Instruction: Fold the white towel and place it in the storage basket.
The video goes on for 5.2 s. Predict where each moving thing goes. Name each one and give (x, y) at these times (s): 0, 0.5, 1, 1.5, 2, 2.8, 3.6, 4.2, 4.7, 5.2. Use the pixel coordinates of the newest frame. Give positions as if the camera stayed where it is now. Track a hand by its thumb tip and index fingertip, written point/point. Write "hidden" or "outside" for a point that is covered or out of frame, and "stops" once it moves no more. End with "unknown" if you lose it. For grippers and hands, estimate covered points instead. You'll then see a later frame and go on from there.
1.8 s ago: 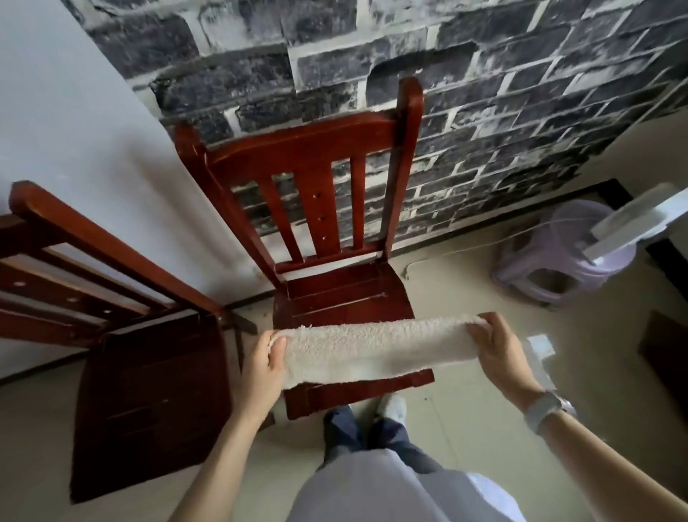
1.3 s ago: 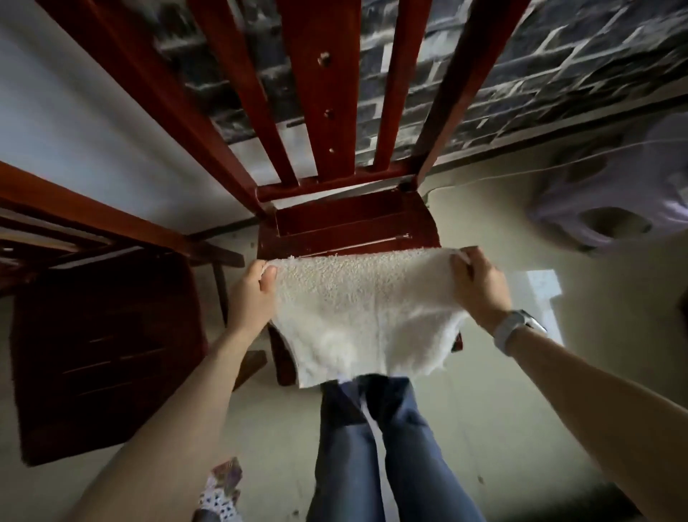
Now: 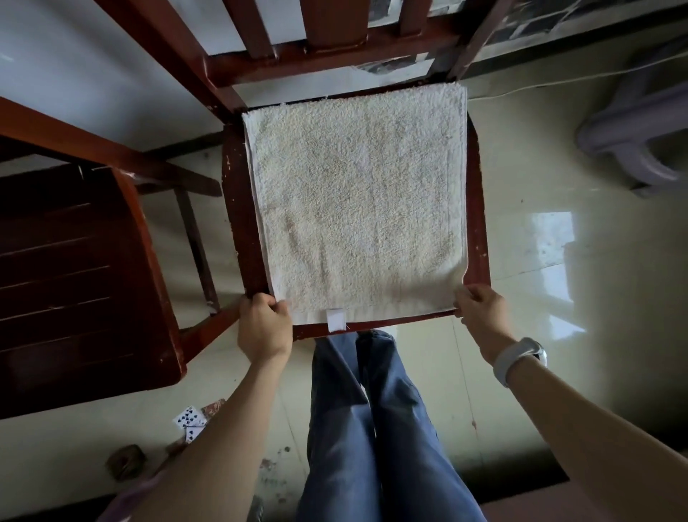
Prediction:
white towel: (361, 207) (359, 207) (360, 210) (361, 211) (361, 211) (362, 222) (359, 216) (357, 205) (361, 203) (363, 190)
left hand: (278, 298)/(273, 302) (261, 287)/(262, 283) (276, 310)/(271, 311) (281, 310)/(276, 311) (269, 315)/(267, 316) (266, 320)/(265, 320) (241, 211)/(249, 216) (247, 155)/(252, 156) (253, 159)/(257, 174) (246, 153)/(240, 169)
right hand: (459, 290)/(453, 298) (467, 291)/(462, 298) (459, 303)/(462, 303) (466, 306)/(471, 310) (468, 309)/(472, 309) (470, 327)/(467, 318) (475, 205)/(477, 206) (461, 162)/(462, 157) (467, 148)/(461, 155) (466, 116)/(468, 117)

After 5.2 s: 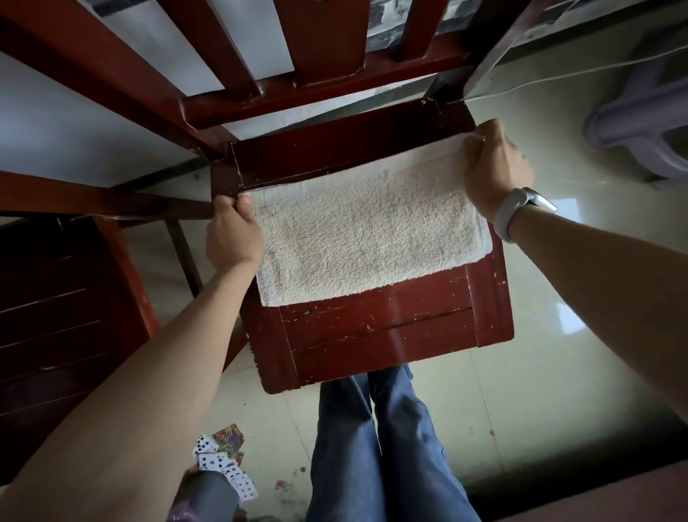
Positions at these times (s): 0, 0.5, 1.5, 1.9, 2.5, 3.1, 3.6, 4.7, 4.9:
white towel: (368, 223) (364, 225) (364, 226) (327, 238) (300, 248) (291, 249) (301, 243) (363, 239) (362, 239)
left hand: (237, 192)/(232, 207) (338, 234)/(320, 190) (323, 264)/(302, 225) (275, 271)/(272, 255) (274, 278)/(275, 281) (242, 294)/(237, 287) (297, 278)/(267, 247) (319, 222)/(294, 215) (323, 222)/(311, 225)
right hand: (478, 137)/(479, 135) (395, 214)/(386, 173) (471, 214)/(473, 217) (383, 211)/(384, 190) (280, 192)/(276, 168) (247, 192)/(253, 172) (296, 239)/(282, 204) (419, 226)/(425, 226) (415, 225)/(420, 257)

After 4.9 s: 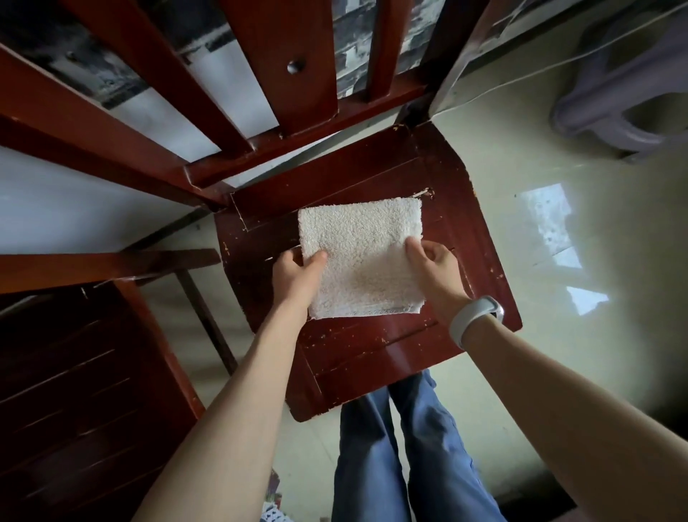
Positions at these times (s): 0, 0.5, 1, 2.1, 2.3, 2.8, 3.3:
white towel: (362, 258) (402, 289) outside outside outside outside outside
left hand: (324, 249)/(313, 253) (352, 274)/(324, 254) outside unknown
right hand: (408, 237)/(418, 265) (455, 265)/(457, 260) outside unknown

